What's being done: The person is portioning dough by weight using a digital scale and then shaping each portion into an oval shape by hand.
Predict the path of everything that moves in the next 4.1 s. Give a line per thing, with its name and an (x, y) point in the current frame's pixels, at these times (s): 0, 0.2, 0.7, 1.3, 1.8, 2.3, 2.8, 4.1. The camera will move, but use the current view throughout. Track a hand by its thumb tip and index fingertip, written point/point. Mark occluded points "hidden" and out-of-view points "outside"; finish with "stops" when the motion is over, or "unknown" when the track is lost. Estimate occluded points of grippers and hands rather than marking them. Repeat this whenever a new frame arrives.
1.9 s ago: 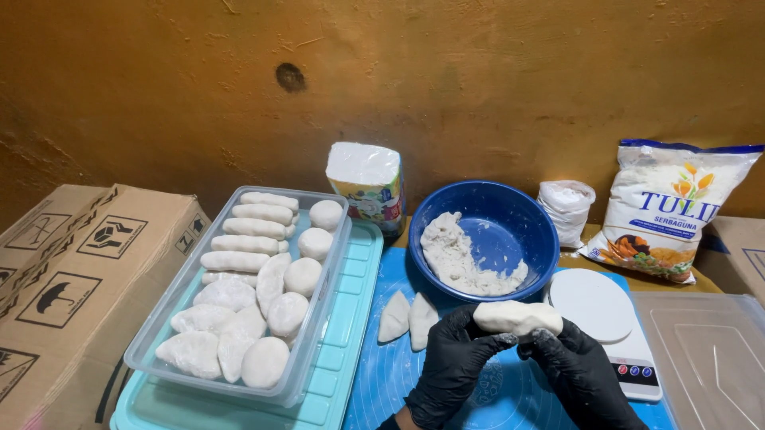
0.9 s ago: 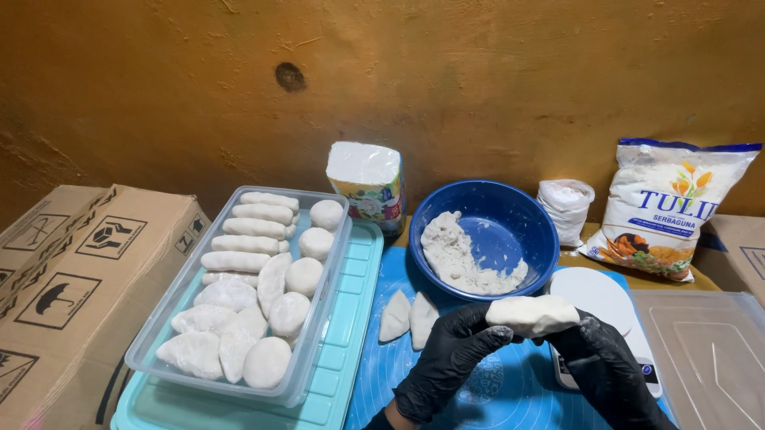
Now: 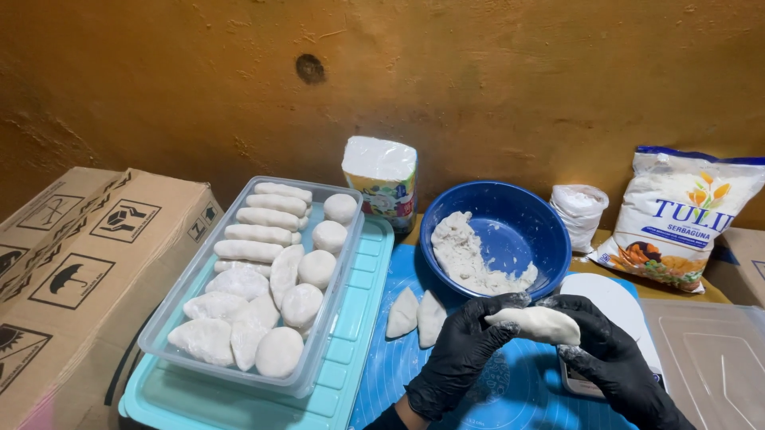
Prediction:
white oval dough piece: (534, 324) (535, 323) (537, 323) (532, 334) (528, 334) (529, 323) (530, 328) (517, 316)
left hand: (517, 324)/(521, 299) (522, 330)/(524, 308) (526, 343)/(522, 324) (520, 330)/(527, 309) (517, 327)/(512, 294) (527, 335)/(522, 302) (529, 342)/(529, 311) (515, 324)/(522, 309)
right hand: (563, 344)/(553, 307) (573, 335)/(555, 321) (549, 349)/(544, 313) (545, 357)/(536, 336) (540, 353)/(543, 320) (541, 331)/(540, 306) (537, 328)/(523, 316) (561, 334)/(557, 318)

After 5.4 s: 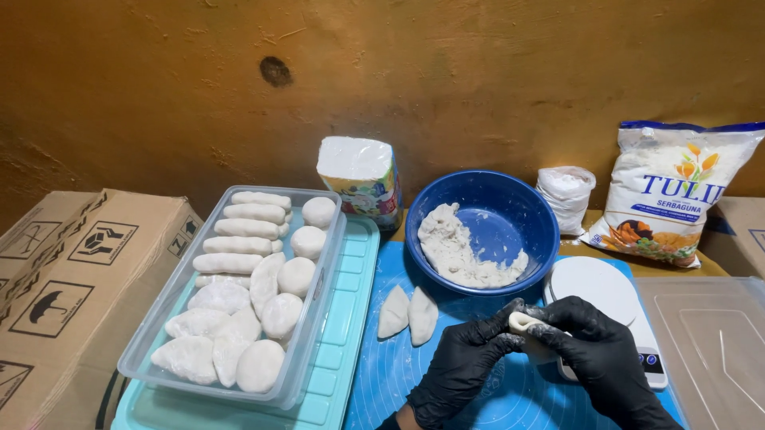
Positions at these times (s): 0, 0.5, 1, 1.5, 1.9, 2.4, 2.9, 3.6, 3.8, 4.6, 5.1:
white oval dough piece: (533, 332) (534, 344) (502, 296) (519, 292) (513, 292) (502, 299) (499, 306) (495, 303) (496, 304) (501, 309) (520, 327)
left hand: (522, 340)/(521, 304) (520, 344)/(514, 298) (486, 303)/(483, 276) (491, 312)/(487, 269) (481, 307)/(482, 268) (502, 313)/(473, 266) (505, 320)/(470, 277) (501, 314)/(469, 274) (506, 314)/(472, 272) (511, 321)/(478, 274) (526, 344)/(491, 274)
right hand: (536, 329)/(535, 322) (529, 327)/(525, 313) (540, 320)/(541, 275) (556, 321)/(567, 286) (558, 320)/(569, 296) (545, 321)/(554, 295) (527, 327)/(539, 294) (535, 324)/(533, 304) (532, 324)/(530, 303) (551, 326)/(540, 294) (546, 323)/(542, 315)

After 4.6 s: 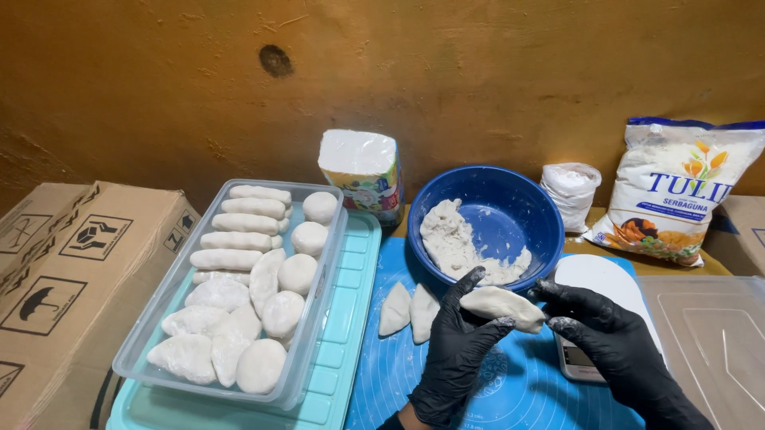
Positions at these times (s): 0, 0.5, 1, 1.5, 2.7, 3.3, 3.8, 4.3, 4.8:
white oval dough piece: (502, 307) (521, 325) (531, 326) (525, 326) (525, 324) (501, 313) (498, 297) (501, 295) (506, 296)
left hand: (513, 319)/(478, 271) (528, 343)/(492, 271) (516, 322)/(518, 298) (510, 320)/(510, 285) (511, 322)/(504, 287) (470, 300)/(484, 282) (456, 295)/(465, 268) (456, 293)/(469, 266) (466, 295)/(473, 267)
right hand: (552, 324)/(541, 291) (547, 320)/(543, 313) (549, 314)/(548, 306) (557, 327)/(533, 284) (543, 312)/(535, 296) (520, 332)/(517, 301) (523, 331)/(537, 295) (528, 327)/(543, 281) (539, 322)/(547, 287)

